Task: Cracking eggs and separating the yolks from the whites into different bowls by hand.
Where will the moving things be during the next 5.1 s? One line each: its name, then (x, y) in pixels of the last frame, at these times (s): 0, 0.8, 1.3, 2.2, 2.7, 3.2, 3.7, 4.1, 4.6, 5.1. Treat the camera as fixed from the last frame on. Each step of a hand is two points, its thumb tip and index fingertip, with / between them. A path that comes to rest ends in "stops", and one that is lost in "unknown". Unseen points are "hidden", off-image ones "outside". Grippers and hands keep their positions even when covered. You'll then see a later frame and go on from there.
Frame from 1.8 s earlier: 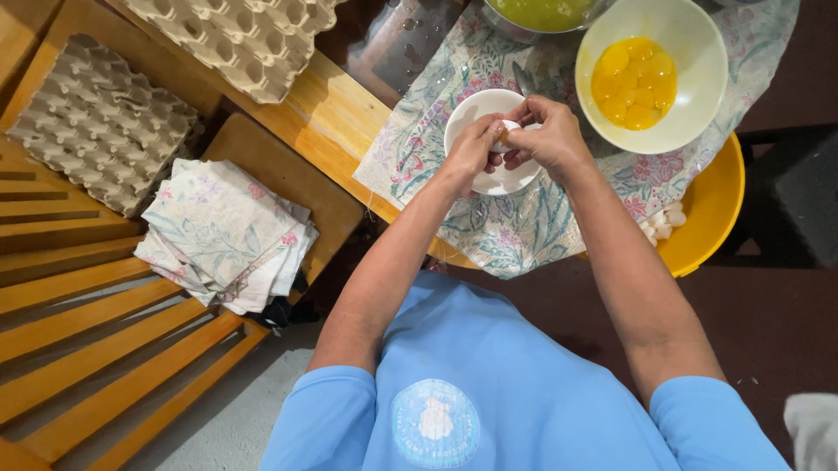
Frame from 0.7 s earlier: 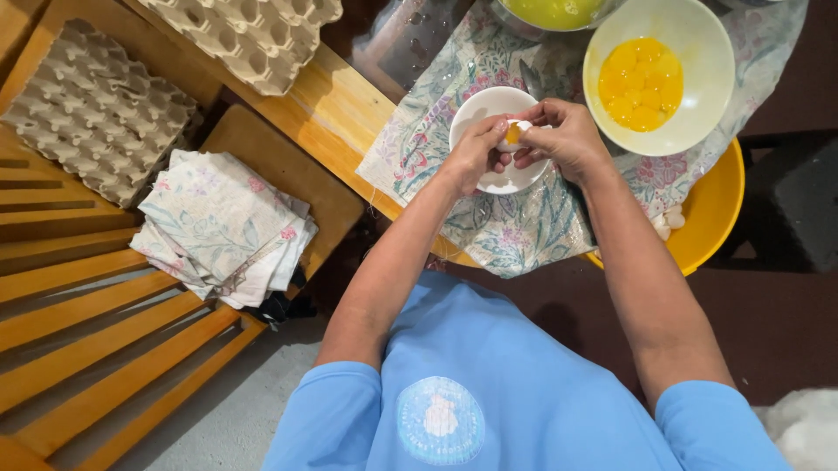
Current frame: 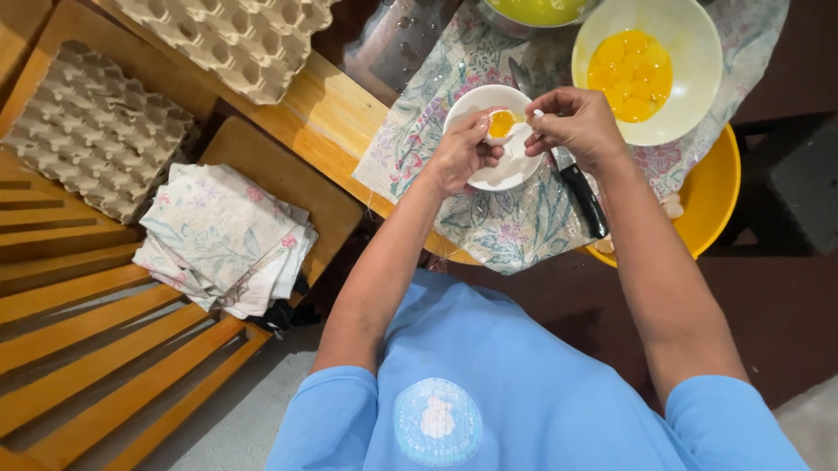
white egg: (499, 127) (486, 109) (520, 107) (508, 116) (508, 116) (511, 115) (507, 120) (496, 115) (490, 111) (490, 109)
white eggshell piece: (536, 116) hidden hidden hidden (549, 140) (790, 151) hidden hidden hidden hidden
left hand: (487, 121)/(501, 112) (471, 102)/(487, 96) (516, 103)/(520, 90) (500, 103)/(510, 97) (496, 104)/(506, 96) (501, 101)/(521, 99) (497, 103)/(512, 107) (488, 94)/(499, 95) (478, 91)/(491, 93) (476, 90)/(491, 93)
right hand: (531, 124)/(528, 114) (542, 132)/(547, 116) unknown

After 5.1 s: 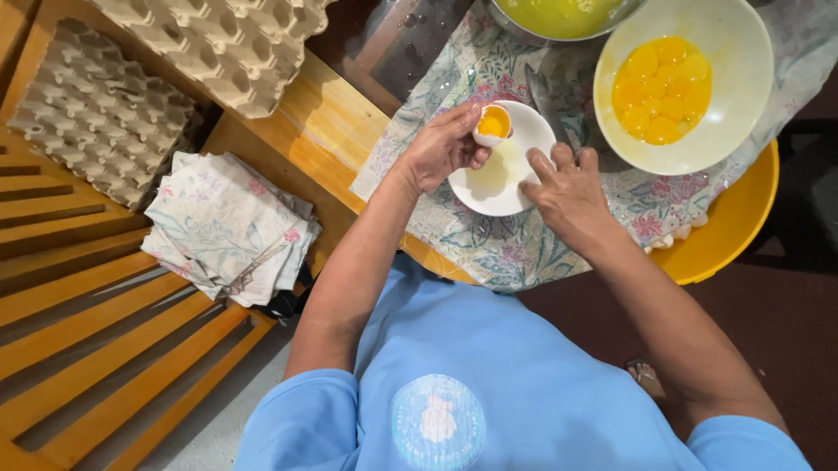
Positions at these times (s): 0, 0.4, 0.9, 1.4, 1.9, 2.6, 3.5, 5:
white egg: (492, 126) (490, 125) (499, 139) (513, 145) (503, 148) (489, 111) hidden hidden
egg yolk: hidden hidden hidden hidden (509, 146) (502, 149) (521, 157) (528, 147)
left hand: (477, 107)/(494, 107) (479, 113)/(493, 108) (489, 127)/(507, 127) (508, 126)/(521, 140) (516, 126)/(502, 136) (521, 112)/(494, 111) (478, 134)/(495, 120) (515, 100)/(524, 115)
right hand: (537, 186)/(526, 191) (525, 197)/(526, 206) (796, 213)/(798, 218) (788, 187)/(796, 160) (516, 154)/(504, 127) (506, 164)/(496, 131) (529, 173)/(508, 140) (535, 163)/(516, 128)

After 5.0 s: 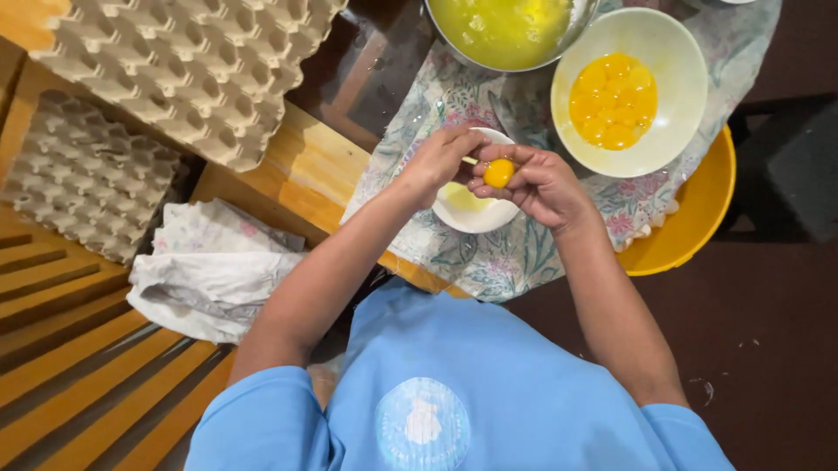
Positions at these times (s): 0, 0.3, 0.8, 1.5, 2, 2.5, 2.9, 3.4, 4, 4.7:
egg yolk: (499, 173) (490, 169) (471, 175) (472, 177) (461, 169) (481, 167) (497, 170) (508, 172) (509, 169) (474, 172)
left hand: (481, 132)/(492, 143) (484, 135)/(490, 153) (481, 135)/(491, 155) (482, 141)/(491, 159) (469, 134)/(482, 153) (498, 141)/(501, 148) (479, 139)/(487, 149) (482, 139)/(485, 142) (482, 128)/(490, 148) (476, 135)/(492, 150)
right hand: (507, 186)/(486, 156) (502, 179)/(483, 153) (510, 176)/(485, 156) (493, 126)/(480, 147) (520, 126)/(498, 166) (499, 124)/(484, 147) (517, 132)/(491, 152) (530, 128)/(495, 152) (527, 115)/(490, 152) (493, 149)/(489, 165)

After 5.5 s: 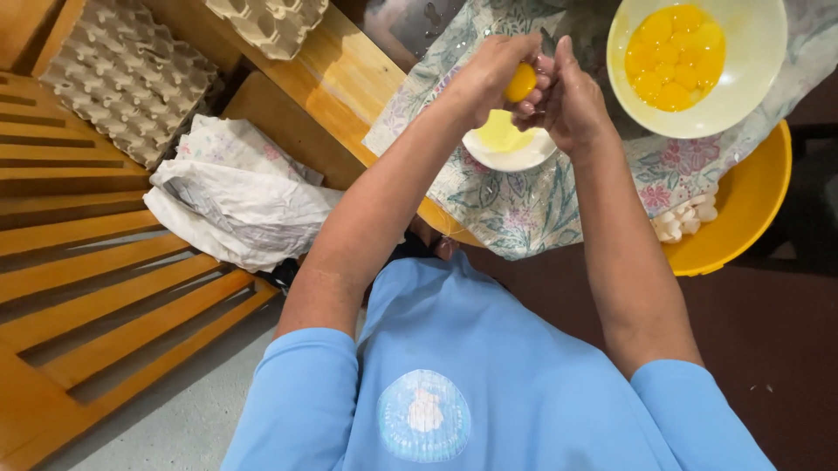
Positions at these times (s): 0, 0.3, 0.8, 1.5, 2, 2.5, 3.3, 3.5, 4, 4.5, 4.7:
egg yolk: (520, 82) (495, 94) (523, 100) (512, 103) (540, 98) (539, 108) (672, 59) hidden hidden hidden hidden
left hand: (539, 38)/(545, 71) (509, 49)/(521, 80) (542, 53)/(538, 83) (517, 65)/(533, 82) (555, 55)/(552, 81) (533, 48)/(536, 59) (518, 89)/(522, 97) (523, 83)/(529, 92) (519, 92)/(521, 94) outside outside
right hand: (563, 40)/(530, 85) (580, 36)/(557, 93) (540, 72)/(523, 81) (548, 59)/(525, 74) (549, 57)/(515, 63) (560, 74)/(527, 95) (709, 29)/(682, 39) (696, 24)/(664, 41) (539, 108)/(527, 86) (508, 127)/(501, 113) (503, 150)/(500, 130)

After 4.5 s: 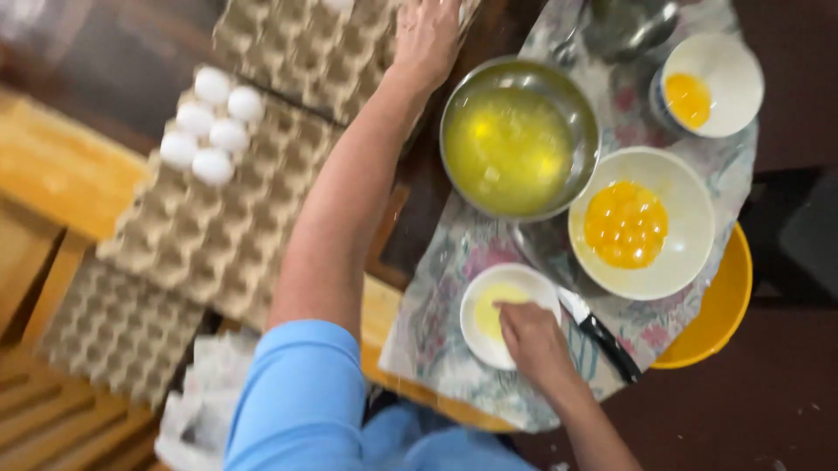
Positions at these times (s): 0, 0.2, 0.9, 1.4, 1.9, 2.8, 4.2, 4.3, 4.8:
white egg: hidden outside hidden hidden (485, 260) (514, 295) (533, 301) (534, 300) (518, 305)
black-handled kitchen knife: (580, 314) (580, 314) (580, 314) (580, 314) (573, 310) (602, 337) (625, 454) outside outside
left hand: (438, 24)/(455, 1) (464, 17)/(461, 19) unknown
right hand: (506, 319)/(494, 305) (505, 330)/(495, 312) (486, 308)/(488, 322) (489, 310)/(481, 316) (583, 321)/(595, 312) (599, 324)/(611, 315) (571, 325)/(587, 307) (552, 318)/(555, 291) (521, 309)/(520, 300)

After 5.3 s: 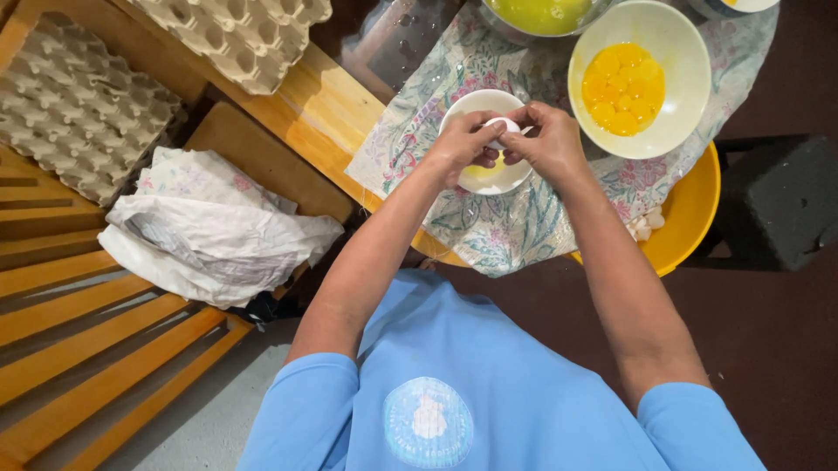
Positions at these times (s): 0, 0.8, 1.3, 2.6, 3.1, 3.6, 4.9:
white egg: (501, 132) (498, 136) (494, 129) (492, 112) (485, 121) (495, 122) (705, 148)
egg yolk: hidden (502, 135) (498, 126) (493, 111) (488, 120) (496, 140) (479, 145)
white eggshell piece: hidden (516, 127) (603, 77) hidden hidden hidden hidden
left hand: (502, 122)/(501, 120) (485, 123)/(502, 117) (482, 120)/(497, 114) (482, 103)/(500, 97) (475, 112)/(489, 106) (499, 120)/(501, 104) (717, 158)/(717, 131)
right hand: (495, 134)/(504, 124) (511, 132)/(505, 122) (586, 93)/(601, 50) (532, 154)/(509, 101) (553, 146)/(540, 108) (497, 152)/(495, 125) (490, 161)/(480, 130)

